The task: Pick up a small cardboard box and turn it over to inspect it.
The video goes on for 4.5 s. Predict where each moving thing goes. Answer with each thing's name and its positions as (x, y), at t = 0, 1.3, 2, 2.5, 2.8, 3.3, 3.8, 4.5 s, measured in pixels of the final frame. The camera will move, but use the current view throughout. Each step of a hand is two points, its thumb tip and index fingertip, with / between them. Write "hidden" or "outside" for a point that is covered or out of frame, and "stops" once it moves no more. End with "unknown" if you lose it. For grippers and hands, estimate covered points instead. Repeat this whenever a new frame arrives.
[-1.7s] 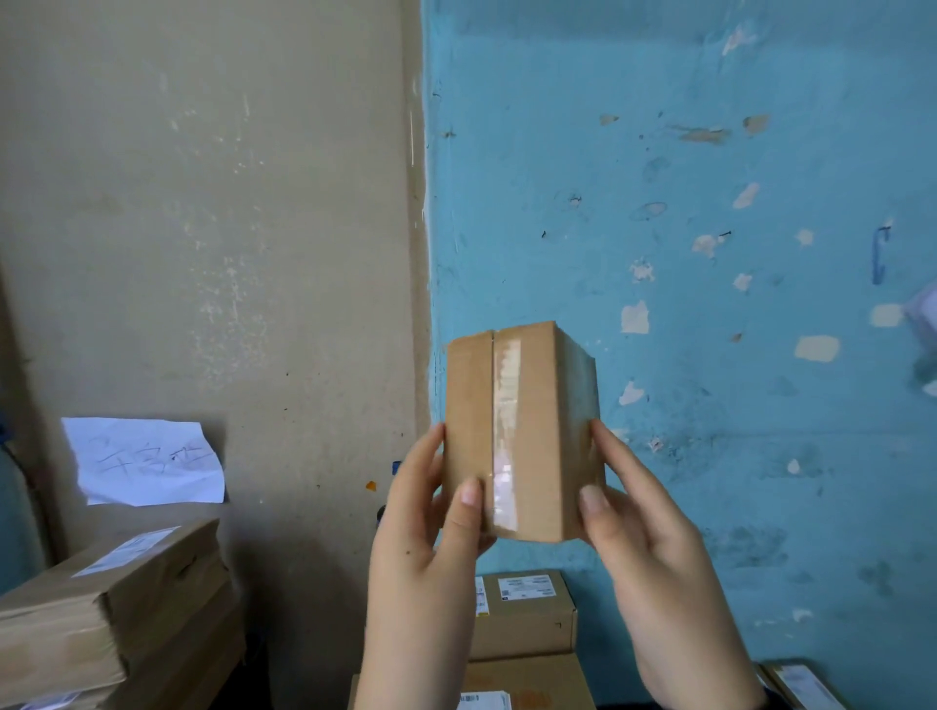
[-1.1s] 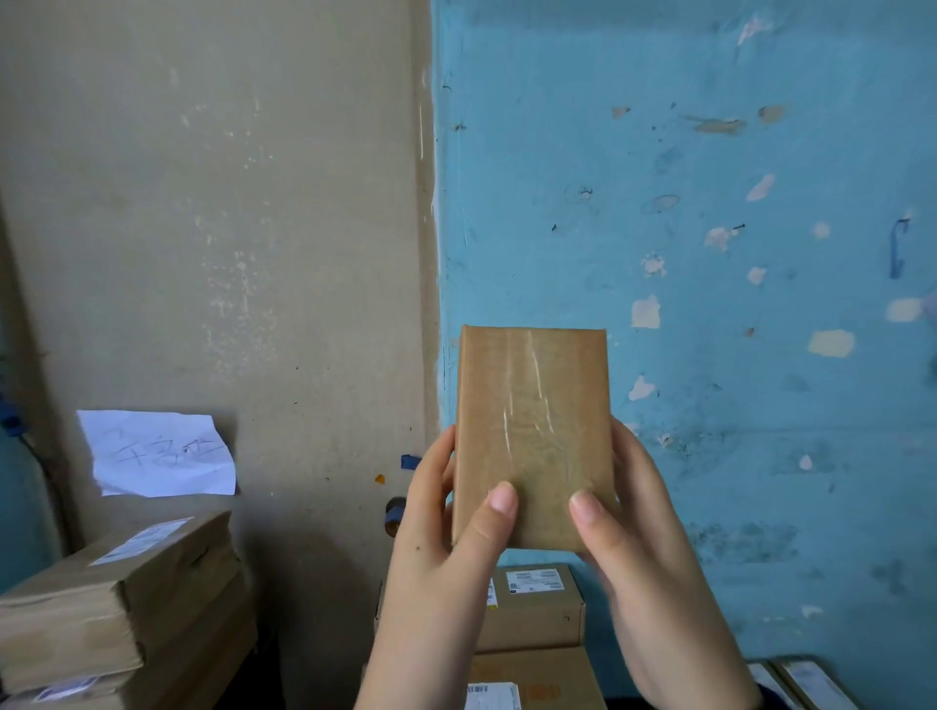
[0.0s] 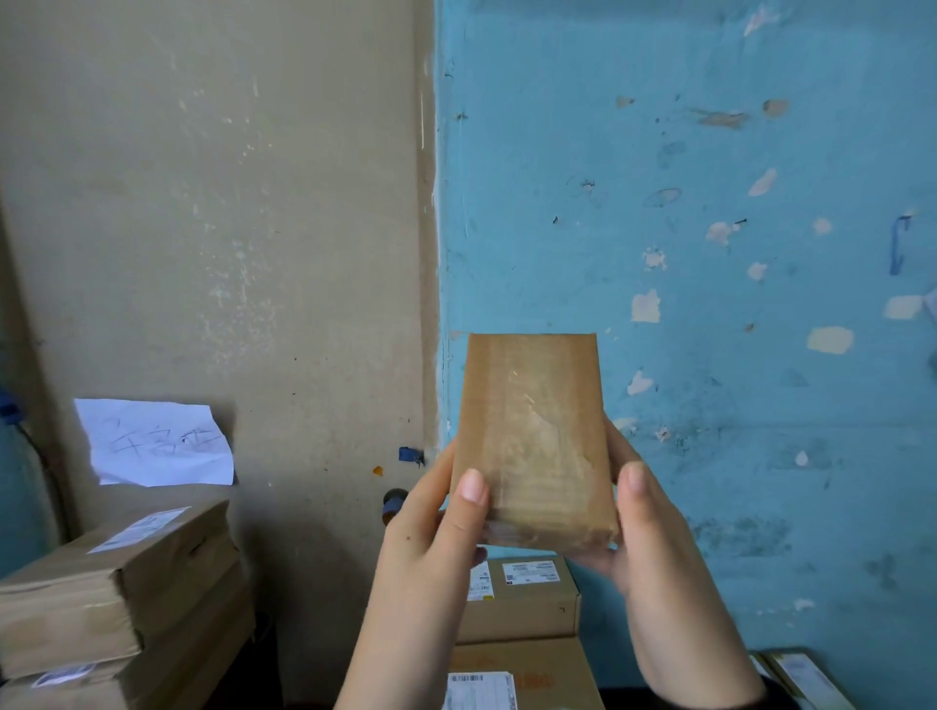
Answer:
small cardboard box with torn corrugated patch: (534, 439) (526, 458) (516, 432) (517, 445) (517, 437) (510, 446) (521, 474) (561, 468)
left hand: (483, 486)/(498, 441) (491, 469)/(488, 449) (450, 475)/(497, 456) (485, 489)/(461, 442) (483, 502)/(465, 430) (478, 500)/(476, 432) (483, 507)/(493, 461) (527, 497)/(503, 434)
right hand: (637, 496)/(568, 408) (594, 489)/(523, 459) (617, 508)/(567, 429) (561, 512)/(554, 442) (579, 506)/(556, 446) (555, 530)/(544, 449) (568, 518)/(566, 455) (665, 465)/(614, 481)

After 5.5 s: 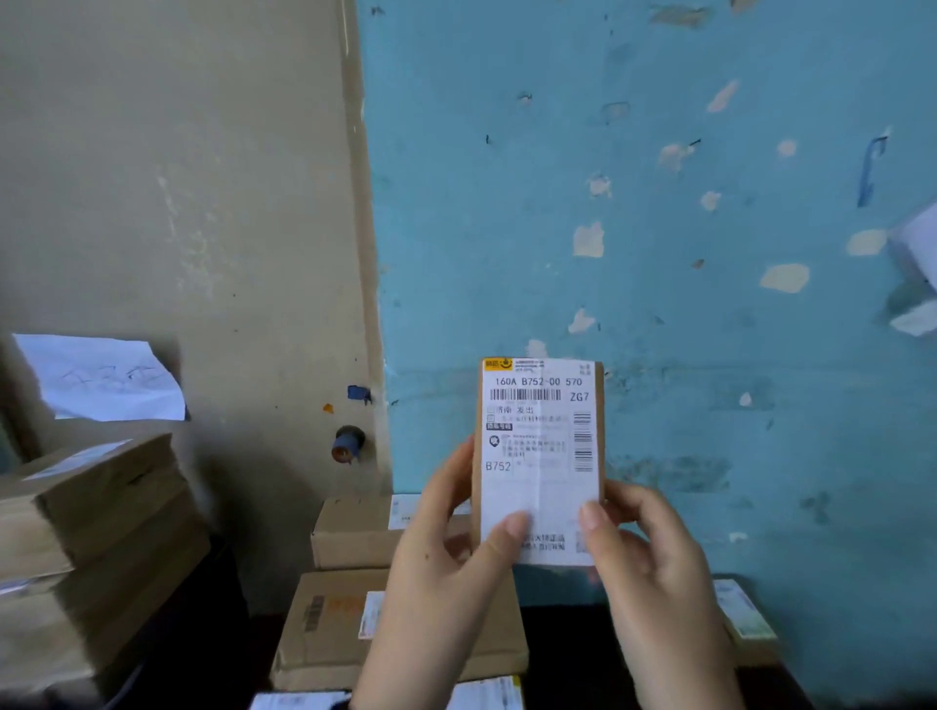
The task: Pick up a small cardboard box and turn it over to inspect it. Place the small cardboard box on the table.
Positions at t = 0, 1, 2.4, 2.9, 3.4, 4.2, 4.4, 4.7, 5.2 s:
small cardboard box with torn corrugated patch: (539, 461) (406, 484) (652, 518) (610, 589) (607, 631) (605, 638) (599, 618) stops
left hand: (536, 526)/(494, 440) (376, 528)/(356, 473) (675, 534)/(634, 508) (609, 607)/(594, 584) (602, 638)/(584, 621) (600, 655)/(578, 637) (598, 641)/(574, 633) (599, 646)/(578, 635) (591, 622)/(572, 605)
right hand: (580, 527)/(575, 505) (411, 518)/(424, 499) (693, 531)/(686, 513) (648, 614)/(636, 601) (634, 656)/(632, 651) (628, 668)/(632, 665) (632, 658)/(634, 652) (629, 656)/(629, 650) (645, 626)/(643, 636)

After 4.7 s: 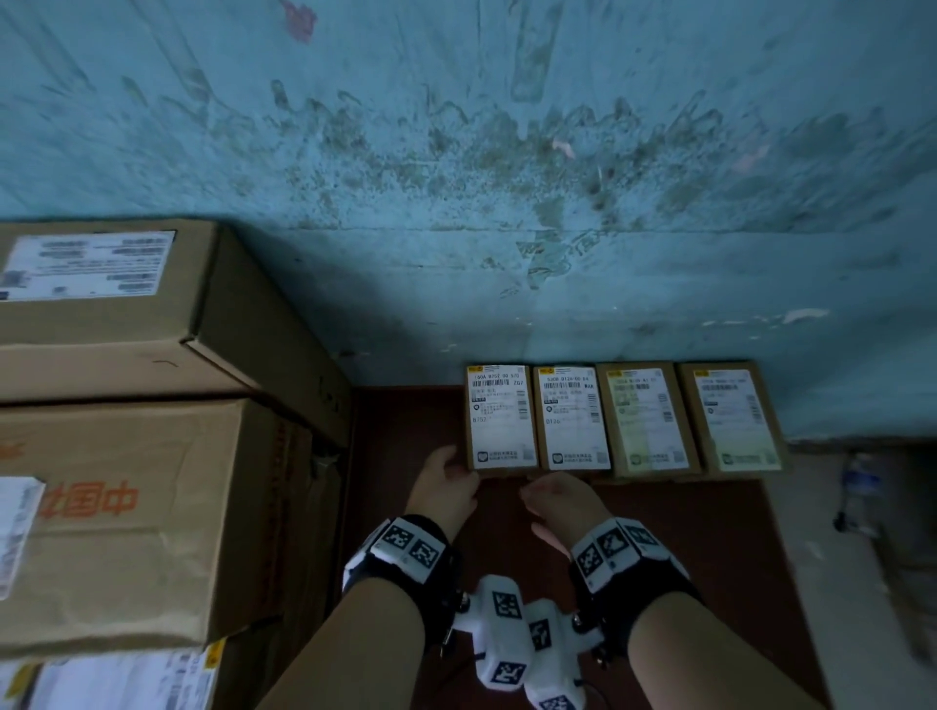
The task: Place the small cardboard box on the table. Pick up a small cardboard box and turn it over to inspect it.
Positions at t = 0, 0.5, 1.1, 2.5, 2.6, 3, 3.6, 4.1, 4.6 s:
left hand: (476, 481)/(453, 449) (448, 482)/(428, 436) (335, 464)/(359, 330) unknown
right hand: (521, 501)/(520, 499) (552, 496)/(545, 502) (636, 502)/(599, 476) unknown

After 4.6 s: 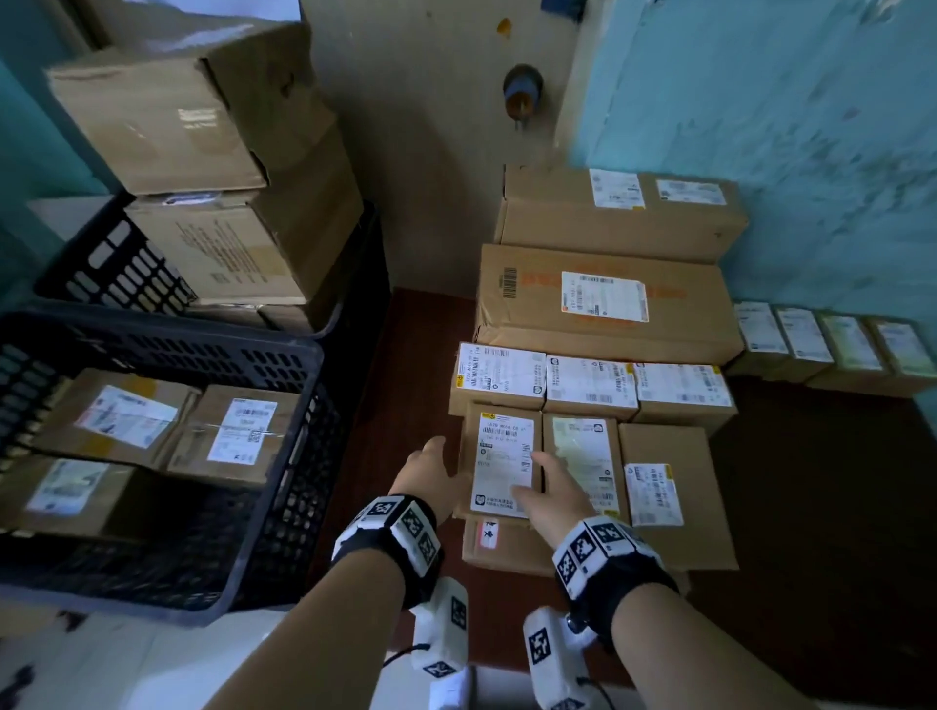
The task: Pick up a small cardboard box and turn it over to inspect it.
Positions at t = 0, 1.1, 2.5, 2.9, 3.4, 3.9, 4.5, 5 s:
small cardboard box with gash and N058 label: (501, 463) (535, 432) hidden hidden hidden hidden hidden hidden
left hand: (466, 473)/(437, 433) (513, 452)/(487, 391) unknown
right hand: (516, 488)/(527, 451) (572, 433)/(559, 428) unknown

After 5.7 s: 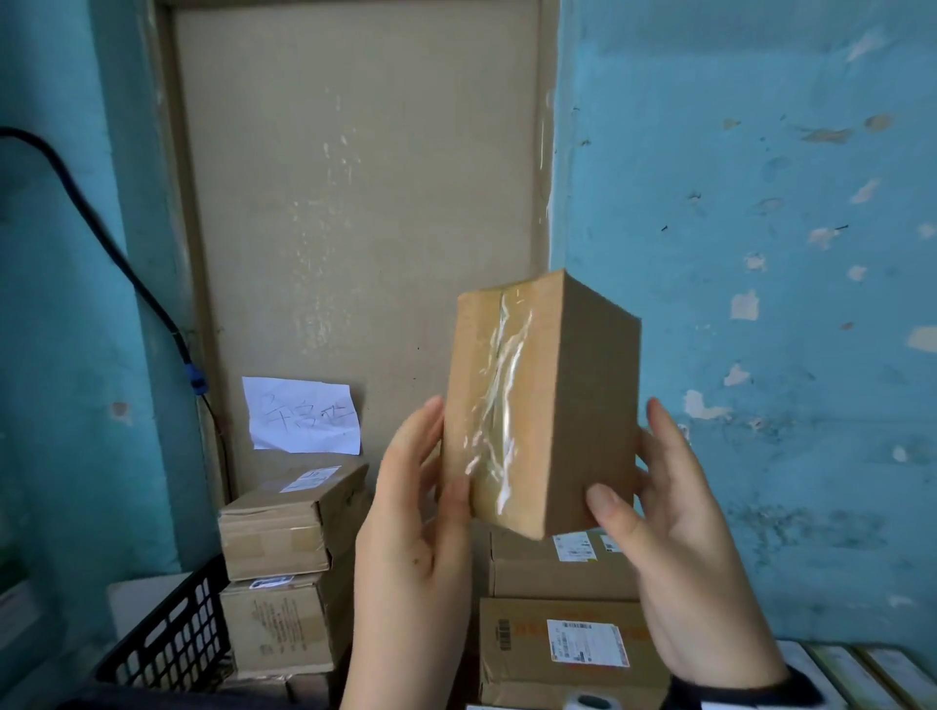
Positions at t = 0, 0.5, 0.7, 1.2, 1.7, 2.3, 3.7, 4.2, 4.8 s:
small cardboard box with gash and N058 label: (543, 404) (564, 426) (573, 432) (566, 427) (532, 427) (545, 434) (552, 441) (546, 452) (546, 438)
left hand: (469, 484)/(450, 408) (550, 530)/(492, 439) (543, 527)/(497, 448) (531, 527)/(508, 455) (462, 484)/(468, 455) (543, 530)/(479, 444) (537, 491)/(510, 433) (533, 495)/(495, 443) (524, 482)/(500, 438)
right hand: (612, 524)/(642, 397) (604, 512)/(608, 422) (623, 516)/(619, 421) (624, 523)/(620, 419) (607, 505)/(615, 457) (590, 515)/(578, 421) (573, 519)/(568, 427) (577, 510)/(545, 443) (571, 495)/(543, 447)

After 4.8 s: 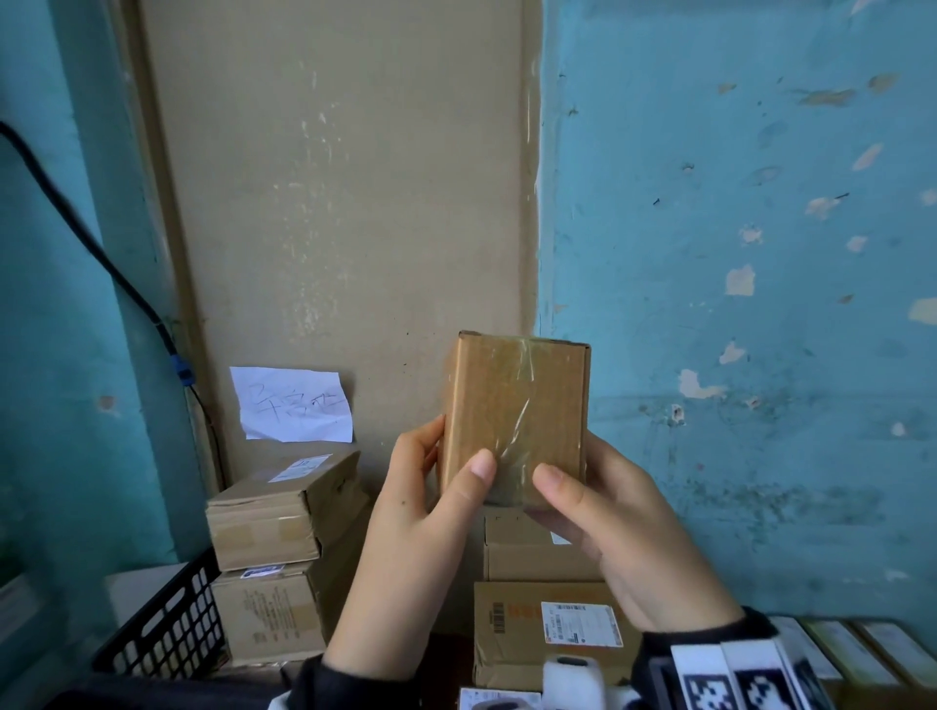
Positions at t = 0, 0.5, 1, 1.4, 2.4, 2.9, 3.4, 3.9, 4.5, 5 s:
small cardboard box with gash and N058 label: (515, 422) (511, 412) (520, 421) (543, 401) (548, 467) (535, 432) (533, 478) (550, 476) (641, 511) (542, 536)
left hand: (487, 469)/(471, 423) (498, 516)/(461, 422) (507, 525)/(456, 428) (525, 534)/(482, 432) (525, 527)/(492, 448) (509, 528)/(489, 451) (499, 524)/(437, 425) (551, 572)/(482, 454) (620, 559)/(561, 478) (502, 589)/(465, 503)
right hand: (539, 482)/(515, 431) (562, 512)/(520, 475) (530, 476)/(532, 413) (578, 522)/(556, 445) (586, 525)/(576, 461) (616, 458)/(572, 458) (598, 486)/(589, 438) (617, 511)/(621, 498) (699, 574)/(697, 561) (624, 623)/(593, 560)

